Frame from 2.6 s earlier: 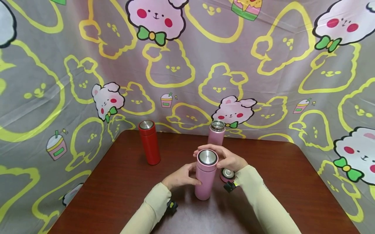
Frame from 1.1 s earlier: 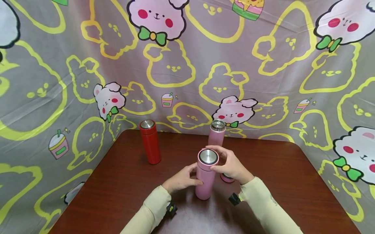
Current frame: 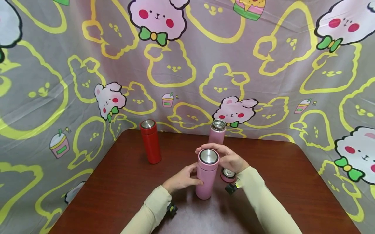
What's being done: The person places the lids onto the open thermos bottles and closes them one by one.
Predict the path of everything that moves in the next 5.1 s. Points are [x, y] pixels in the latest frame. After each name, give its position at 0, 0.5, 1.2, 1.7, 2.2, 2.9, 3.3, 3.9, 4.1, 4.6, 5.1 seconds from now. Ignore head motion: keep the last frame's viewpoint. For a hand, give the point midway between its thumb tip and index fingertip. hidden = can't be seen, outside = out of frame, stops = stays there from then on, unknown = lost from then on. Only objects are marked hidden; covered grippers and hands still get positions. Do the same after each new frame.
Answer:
pink thermos bottle: [205, 182] [205, 182] [205, 182] [205, 182] [205, 182] [204, 182] [205, 182] [203, 181] [198, 175] [183, 154] [179, 147]
pink thermos lid with steel top: [209, 159] [208, 159] [208, 159] [208, 159] [208, 159] [208, 159] [208, 160] [205, 158] [199, 153] [182, 133] [177, 127]
left hand: [206, 174] [205, 173] [205, 174] [207, 174] [206, 173] [207, 174] [208, 175] [207, 174] [202, 168] [184, 149] [179, 141]
right hand: [209, 154] [208, 155] [208, 155] [208, 156] [208, 156] [209, 157] [210, 157] [214, 157] [217, 162] [226, 169] [234, 172]

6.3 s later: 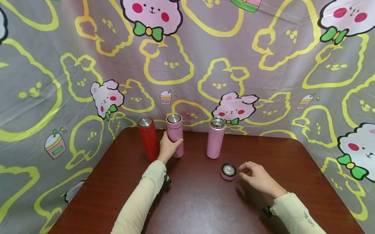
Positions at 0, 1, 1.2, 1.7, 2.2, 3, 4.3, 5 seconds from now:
pink thermos bottle: [215, 139] [215, 139] [215, 139] [215, 139] [215, 138] [216, 139] [208, 161] [209, 170]
pink thermos lid with steel top: [229, 172] [229, 172] [229, 172] [227, 170] [225, 169] [225, 171] [233, 163] [235, 152]
left hand: [176, 135] [185, 153] [195, 149] [209, 140] [215, 136] [217, 137] [211, 158] [213, 169]
right hand: [240, 173] [234, 169] [231, 168] [225, 168] [224, 170] [225, 174] [230, 164] [233, 151]

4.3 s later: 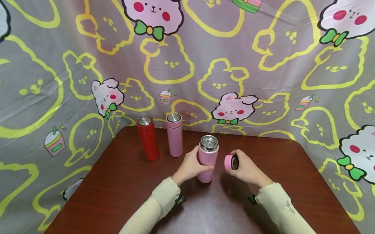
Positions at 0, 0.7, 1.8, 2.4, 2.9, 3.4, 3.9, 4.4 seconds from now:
pink thermos bottle: [207, 161] [208, 170] stops
pink thermos lid with steel top: [231, 162] [234, 152] [232, 148] [220, 147] [213, 146] stops
left hand: [210, 157] [212, 168] [213, 170] [210, 170] [210, 165] stops
right hand: [229, 163] [232, 150] [232, 148] [220, 145] [212, 144] stops

